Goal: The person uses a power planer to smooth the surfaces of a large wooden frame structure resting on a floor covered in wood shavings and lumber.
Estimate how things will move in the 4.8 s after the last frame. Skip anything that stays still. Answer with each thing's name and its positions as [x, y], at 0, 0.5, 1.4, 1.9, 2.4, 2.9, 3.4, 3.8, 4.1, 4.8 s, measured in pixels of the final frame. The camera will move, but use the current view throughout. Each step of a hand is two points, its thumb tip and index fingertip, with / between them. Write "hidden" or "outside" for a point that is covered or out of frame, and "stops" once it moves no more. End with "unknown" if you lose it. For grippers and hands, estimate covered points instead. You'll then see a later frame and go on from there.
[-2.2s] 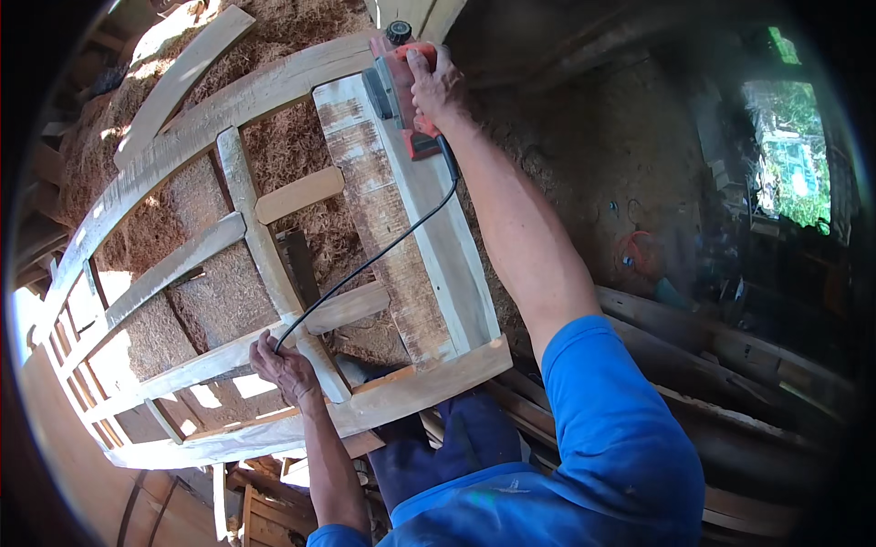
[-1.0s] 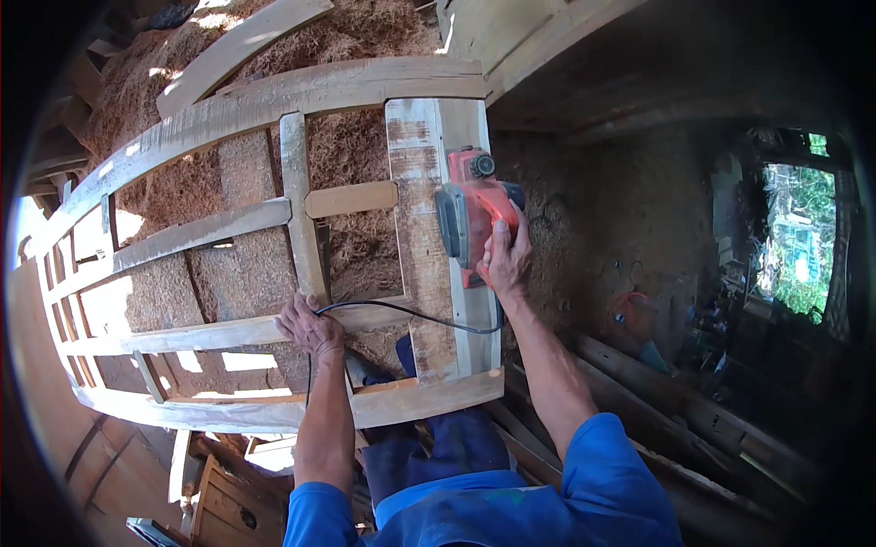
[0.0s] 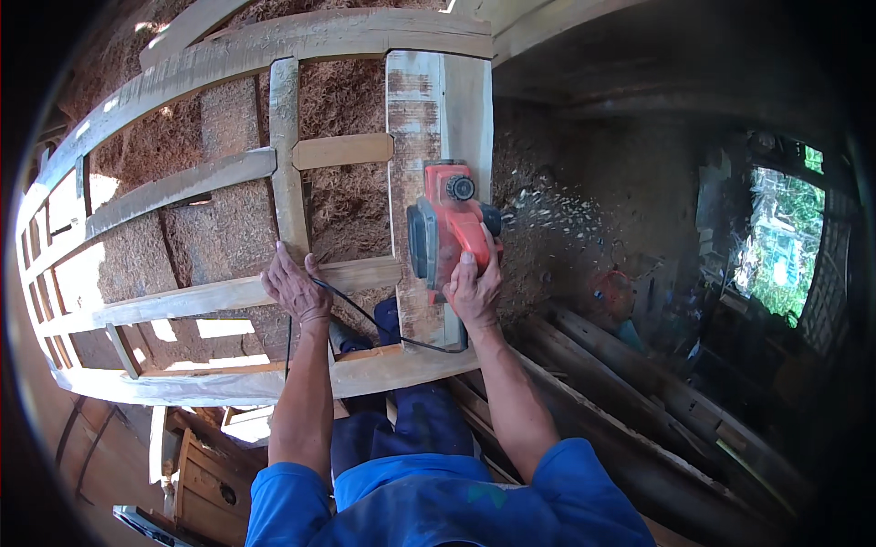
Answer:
red electric planer: [453, 230] [442, 70] [443, 366] [452, 246] [422, 374] [446, 295] [448, 370] [436, 367] [404, 369] [346, 381]
black power cord: [376, 325] [396, 263] [356, 375] [374, 370] [349, 402] [357, 386] [369, 424] [407, 460] [415, 460] [417, 460]
left hand: [310, 255]/[277, 241] [311, 258]/[275, 245] [325, 314]/[286, 300] [326, 313]/[290, 297] [324, 319]/[295, 296] [322, 321]/[295, 298] [349, 390]/[329, 369] [404, 468]/[399, 461] [414, 468]/[410, 460] [412, 466]/[409, 462]
right hand: [464, 253]/[480, 228] [457, 36]/[460, 35] [449, 413]/[461, 384] [461, 253]/[476, 229] [420, 414]/[437, 387] [459, 319]/[461, 301] [459, 408]/[469, 378] [473, 392]/[448, 369] [442, 396]/[411, 373] [383, 405]/[348, 384]

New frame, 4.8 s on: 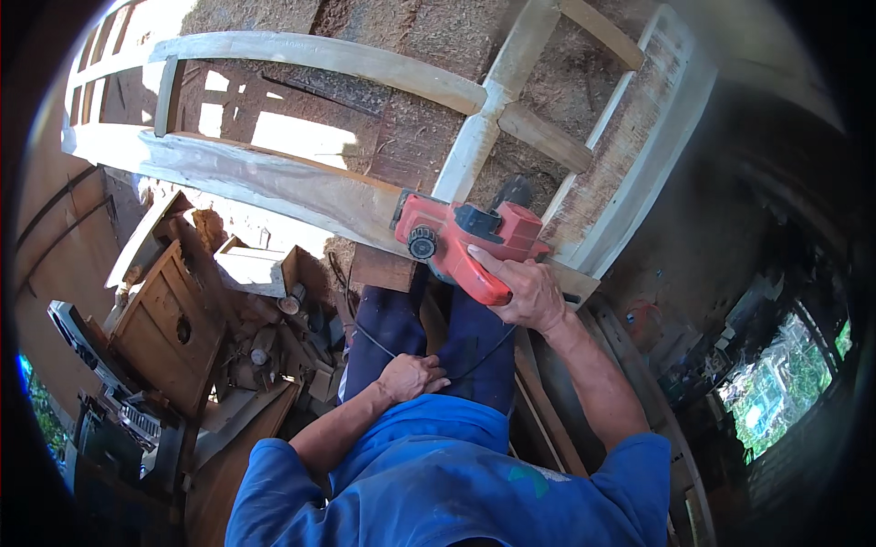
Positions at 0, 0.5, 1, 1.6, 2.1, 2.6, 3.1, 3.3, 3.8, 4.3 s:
red electric planer: [465, 243] [402, 219] [323, 191] [221, 164] [259, 194] [580, 307] [551, 279] [539, 270] [495, 256] [451, 240]
black power cord: [452, 379] [411, 356] [415, 354] [408, 352] [389, 382] [421, 372] [423, 370] [421, 371] [411, 370] [403, 367]
left hand: [445, 384]/[438, 378] [460, 382]/[452, 378] [467, 376]/[455, 376] [461, 369]/[456, 365] [420, 413]/[399, 408] [462, 413]/[462, 394] [464, 409]/[460, 400] [464, 408]/[457, 400] [453, 408]/[450, 400] [446, 406]/[445, 398]
right hand: [486, 294]/[474, 246] [432, 273]/[412, 217] [358, 238]/[325, 181] [234, 192]/[220, 148] [270, 247]/[248, 197] [587, 347]/[598, 320] [561, 323]/[569, 290] [549, 317]/[553, 280] [508, 301]/[508, 263] [467, 287]/[461, 244]

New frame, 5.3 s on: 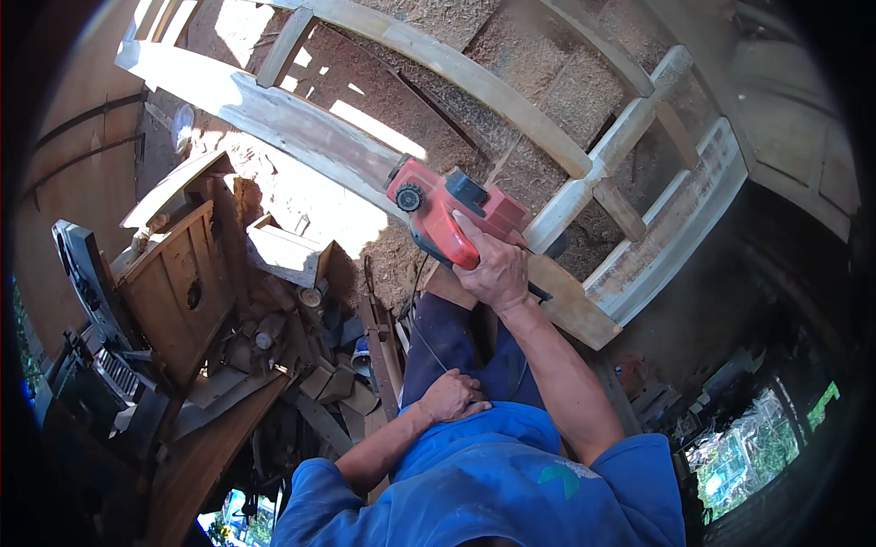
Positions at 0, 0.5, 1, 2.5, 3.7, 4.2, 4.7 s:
red electric planer: [449, 215] [393, 174] [339, 143] [620, 300] [635, 217] [667, 279] [660, 283]
black power cord: [446, 371] [446, 368] [441, 362] [520, 272] [547, 286] [562, 289] [566, 294]
left hand: [487, 410]/[477, 403] [488, 402]/[482, 398] [489, 395]/[487, 389] [531, 236]/[520, 206] [531, 234]/[518, 202] [532, 237]/[521, 203] [532, 245]/[521, 204]
right hand: [463, 258]/[462, 214] [405, 218]/[402, 167] [350, 177]/[344, 131] [609, 334]/[629, 323] [630, 247]/[643, 212] [664, 314]/[681, 289] [662, 318]/[676, 290]

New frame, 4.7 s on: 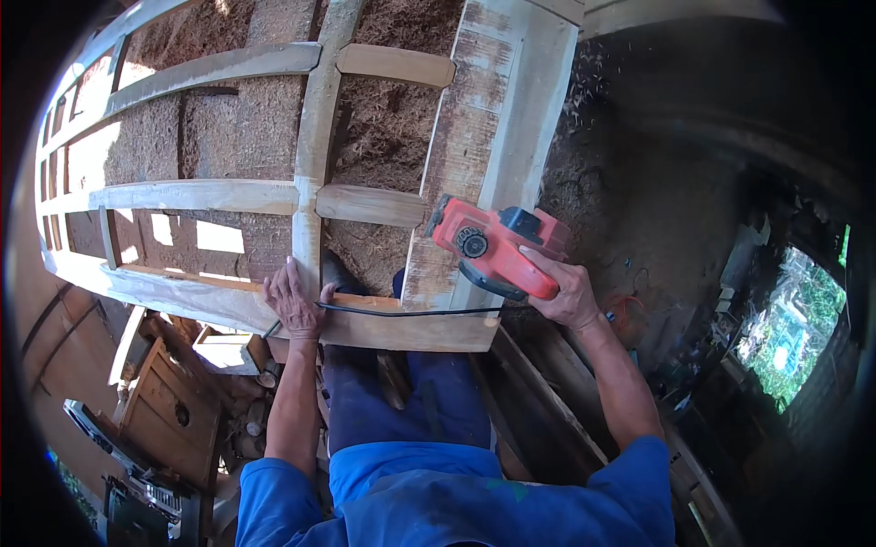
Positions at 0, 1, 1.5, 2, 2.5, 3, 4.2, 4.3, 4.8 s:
red electric planer: [498, 250] [525, 262] [407, 226] [506, 261] [387, 217] [529, 257] [538, 255] [526, 253] [369, 205]
black power cord: [397, 313] [398, 315] [386, 345] [394, 318] [388, 346] [397, 316] [404, 307] [405, 311] [390, 343]
right hand: [530, 291]/[526, 249] [551, 305]/[550, 262] [418, 278]/[408, 222] [536, 308]/[533, 267] [393, 267]/[375, 216] [555, 300]/[556, 260] [566, 297]/[561, 253] [561, 299]/[556, 253] [383, 253]/[360, 198]

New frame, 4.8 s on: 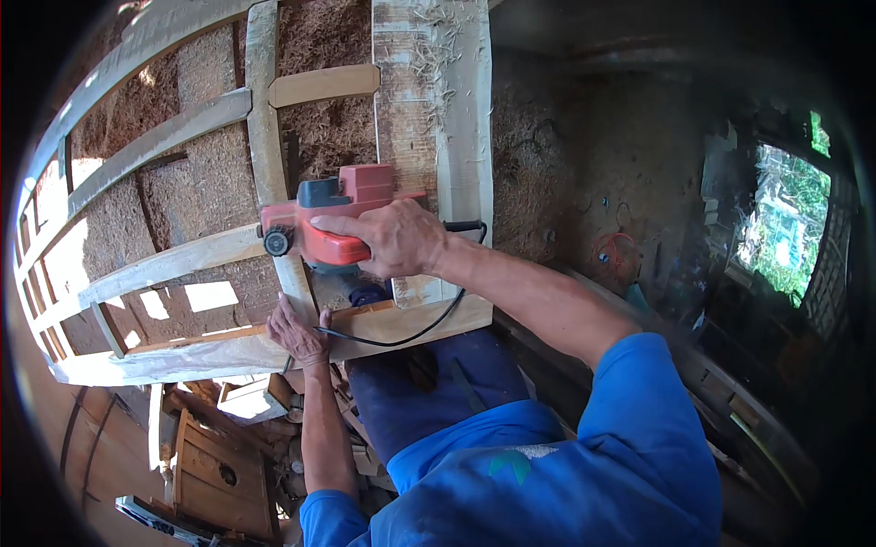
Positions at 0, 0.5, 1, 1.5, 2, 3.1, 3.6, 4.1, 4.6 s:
red electric planer: [335, 223] [477, 236] [461, 297] [450, 162] [451, 43] [454, 115] [480, 157] [484, 265] [490, 88]
black power cord: [397, 343] [393, 354] [353, 341] [374, 349] [397, 321] [379, 357] [383, 360] [351, 357] [396, 342]
left hand: [331, 308]/[280, 294] [327, 303]/[277, 291] [315, 307]/[272, 294] [328, 306]/[287, 294] [332, 301]/[286, 287] [319, 310]/[273, 296] stops
right hand: [362, 263]/[325, 219] [493, 279]/[504, 241] [462, 340]/[490, 305] [457, 186]/[483, 148] [467, 31]/[478, 20] [454, 127]/[484, 99] [480, 183]/[506, 149] [492, 317]/[506, 283] [495, 81]/[521, 66]

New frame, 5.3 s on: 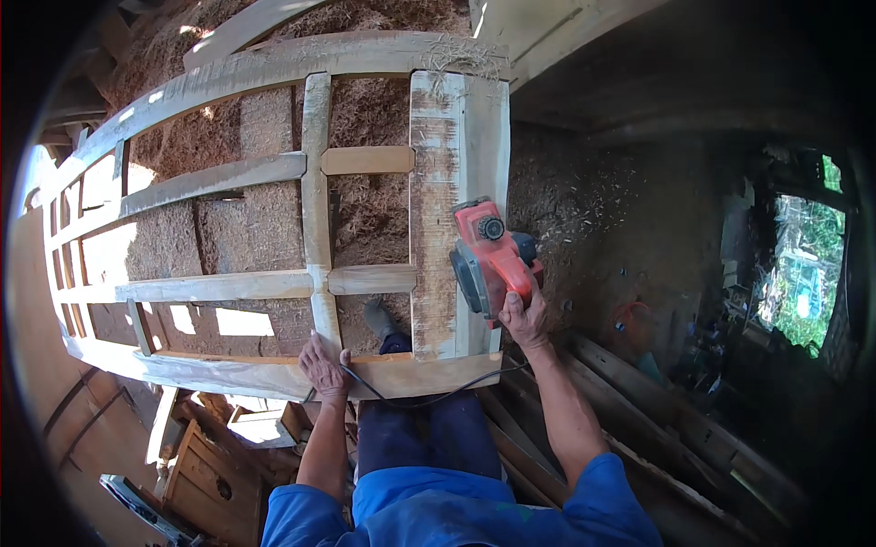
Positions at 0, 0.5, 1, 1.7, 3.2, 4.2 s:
red electric planer: [493, 260] [468, 185] [386, 156] [315, 161] [290, 166] [163, 203]
black power cord: [411, 405] [431, 311] [422, 282] [417, 289] [400, 279] [383, 279]
left hand: [349, 350]/[311, 332] [327, 316]/[310, 313] [329, 319]/[312, 315] [334, 313]/[317, 309] [338, 313]/[322, 308] [350, 315]/[333, 311]
right hand: [509, 293]/[516, 265] [498, 204]/[496, 171] [415, 162]/[405, 133] [328, 154]/[328, 130] [301, 151]/[300, 128] [149, 193]/[160, 174]

